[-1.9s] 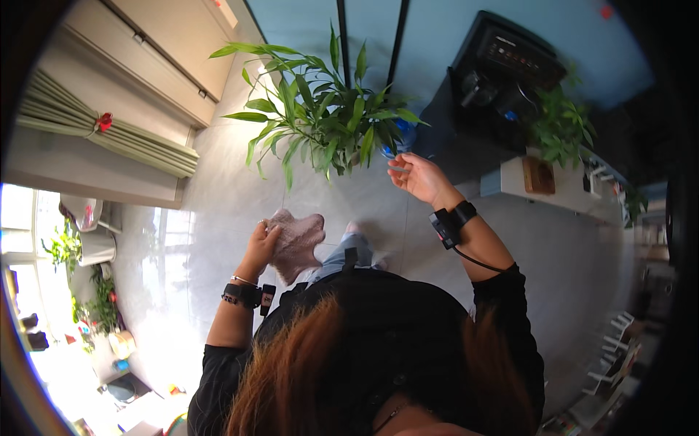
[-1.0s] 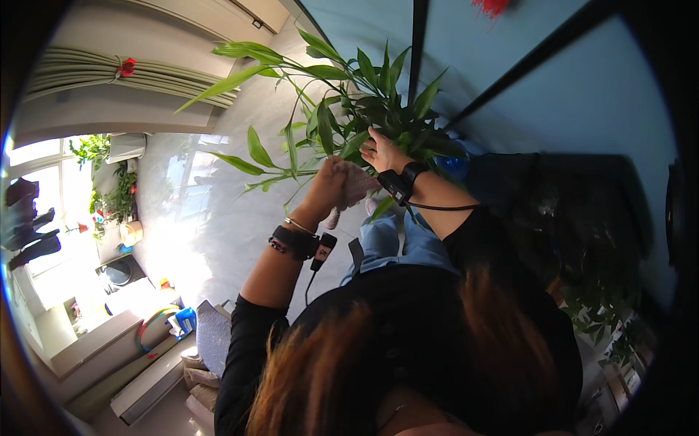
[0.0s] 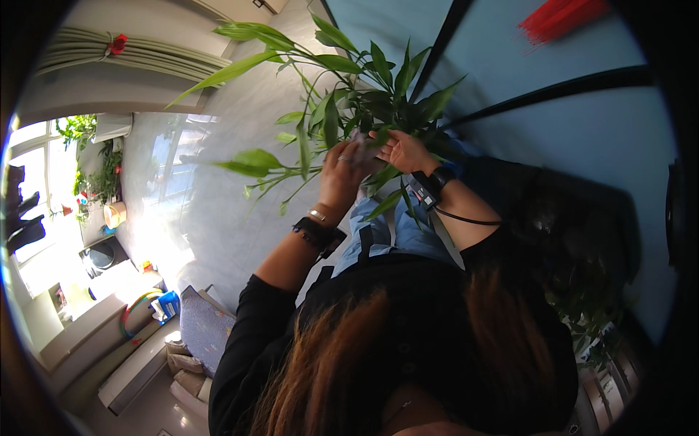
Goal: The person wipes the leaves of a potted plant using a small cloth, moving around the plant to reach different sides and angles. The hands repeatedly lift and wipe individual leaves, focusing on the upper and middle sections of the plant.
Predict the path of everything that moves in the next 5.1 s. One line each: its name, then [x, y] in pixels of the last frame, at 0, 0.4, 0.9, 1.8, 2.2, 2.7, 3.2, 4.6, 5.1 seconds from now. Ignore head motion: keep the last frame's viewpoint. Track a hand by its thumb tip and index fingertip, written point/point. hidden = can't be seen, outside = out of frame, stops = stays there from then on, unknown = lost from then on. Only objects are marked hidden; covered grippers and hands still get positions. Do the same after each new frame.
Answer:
small pinkish-grey cloth: [366, 153] [357, 176] [365, 176] [373, 191] [375, 185] [379, 176] [382, 166] hidden [384, 156]
left hand: [355, 166]/[355, 145] [354, 189]/[363, 174] [358, 177]/[359, 166] [370, 170]/[365, 172] [379, 138]/[377, 132] [390, 140]/[390, 131] [375, 155]/[377, 156] [393, 136]/[394, 128] [352, 135]/[348, 127]
right hand: [390, 127]/[374, 130] [392, 122]/[379, 124] [405, 151]/[404, 157] [407, 145]/[403, 139] [394, 150]/[393, 147] [394, 153]/[393, 149] [406, 143]/[403, 141] [402, 120]/[388, 119] [391, 134]/[378, 135]

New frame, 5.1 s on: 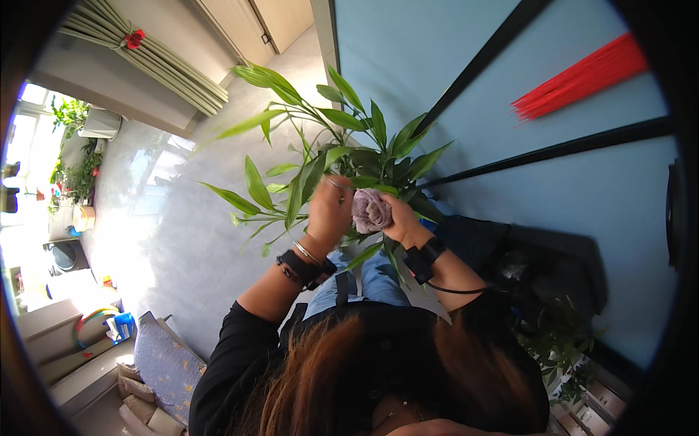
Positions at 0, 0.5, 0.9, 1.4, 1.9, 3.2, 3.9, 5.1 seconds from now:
small pinkish-grey cloth: [370, 210] [387, 135] [397, 74] [427, 114] [362, 192] [406, 129] [421, 155] [424, 224]
left hand: [348, 188]/[345, 180] [341, 107]/[342, 103] [353, 120]/[357, 120] [338, 112]/[314, 103] [375, 204]/[372, 192] [414, 136]/[407, 114] [407, 176]/[414, 155] [418, 237]/[420, 222]
right hand: [379, 190]/[367, 190] [388, 138]/[387, 121] [405, 80]/[406, 61] [436, 110]/[449, 105] [421, 183]/[417, 184] [416, 126]/[406, 123] [424, 131]/[416, 130] [422, 237]/[415, 232]

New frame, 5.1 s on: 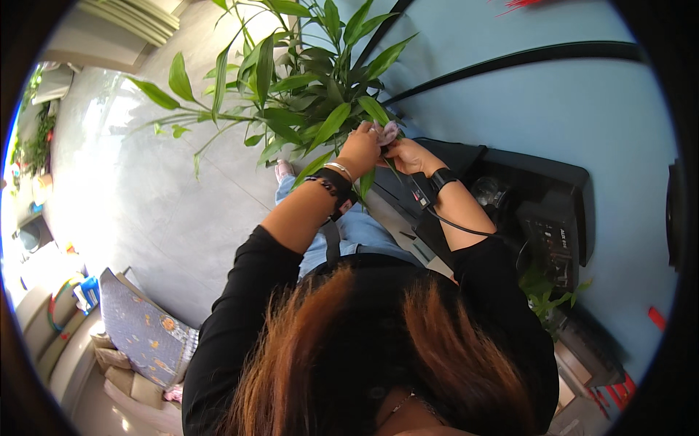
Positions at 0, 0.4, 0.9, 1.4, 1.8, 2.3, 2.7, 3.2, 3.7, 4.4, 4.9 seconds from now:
small pinkish-grey cloth: [386, 134] [409, 177] [366, 136] [351, 195] [325, 189] [349, 144] [313, 179] [320, 187] [320, 131] [327, 129] [283, 177]
left hand: [379, 149]/[381, 132] [404, 192]/[409, 175] [367, 159]/[369, 144] [348, 213]/[349, 205] [327, 196]/[324, 187] [363, 164]/[362, 151] [320, 184]/[319, 178] [316, 186]/[316, 184] [335, 140]/[332, 134] [343, 148]/[340, 137] [297, 183]/[292, 176]
right hand: [383, 151]/[375, 145] [388, 130]/[381, 137] [376, 129]/[359, 146] [399, 111]/[385, 116] [364, 137]/[360, 139] [358, 145]/[351, 138] [381, 114]/[371, 113] [348, 135]/[344, 136] [353, 125]/[344, 127] [354, 125]/[343, 127] [330, 151]/[324, 150]

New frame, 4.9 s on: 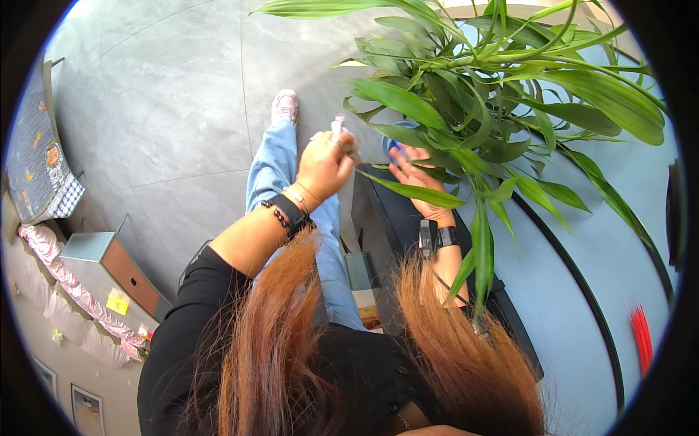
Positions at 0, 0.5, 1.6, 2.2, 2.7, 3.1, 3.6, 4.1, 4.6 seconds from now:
small pinkish-grey cloth: [340, 131] [413, 108] [352, 136] [433, 74] [455, 99] [446, 105] [448, 87] [355, 141] [356, 103]
left hand: [349, 157]/[353, 144] [411, 147]/[418, 127] [362, 161]/[370, 152] [440, 124]/[447, 102] [447, 154]/[453, 133] [448, 138]/[456, 121] [452, 125]/[458, 105] [361, 127]/[358, 115] [361, 105]/[356, 94]
right hand: [419, 166]/[406, 150] [439, 141]/[417, 126] [433, 171]/[429, 148] [466, 117]/[459, 96] [455, 123]/[444, 109] [450, 130]/[440, 118] [464, 126]/[452, 110] [477, 133]/[465, 114] [437, 79]/[437, 77]

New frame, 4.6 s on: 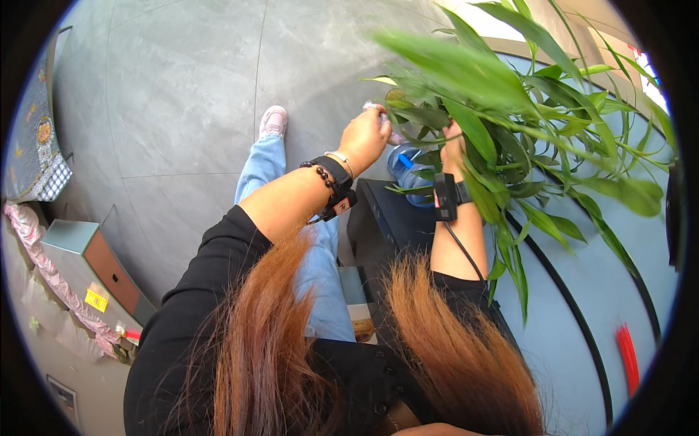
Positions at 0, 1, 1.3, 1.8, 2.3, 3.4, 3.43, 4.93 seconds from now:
small pinkish-grey cloth: [383, 122] [475, 135] [404, 107] [428, 157] [446, 94] [461, 127] [469, 127] [468, 129]
left hand: [389, 125]/[384, 112] [457, 159]/[472, 146] [411, 128]/[408, 116] [435, 129]/[439, 136] [456, 122]/[451, 112] [452, 154]/[459, 143] [460, 161]/[468, 148] [463, 148]/[466, 135]
right hand: [459, 107]/[458, 105] [476, 160]/[469, 153] [473, 164]/[462, 154] [474, 160]/[462, 150] [461, 161]/[456, 149] [462, 167]/[456, 153] [464, 168]/[457, 154] [460, 162]/[453, 148]

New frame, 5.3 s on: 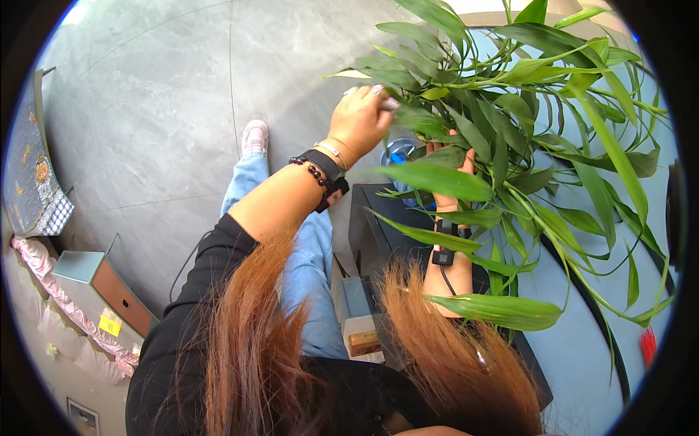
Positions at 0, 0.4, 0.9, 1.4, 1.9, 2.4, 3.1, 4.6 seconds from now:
small pinkish-grey cloth: [388, 102] [440, 167] [470, 164] [423, 140] [408, 120] [385, 126] [440, 126] [396, 129]
left hand: [388, 114]/[389, 103] [429, 174]/[444, 166] [444, 187]/[464, 172] [414, 170]/[421, 153] [404, 145]/[405, 137] [393, 158]/[394, 150] [440, 155]/[447, 134] [389, 163]/[398, 153]
right hand: [471, 148]/[453, 130] [472, 150]/[451, 130] [437, 152]/[439, 133] [465, 151]/[447, 128] [488, 155]/[477, 135] [445, 140]/[444, 132] [446, 149]/[435, 140] [432, 132]/[414, 122]

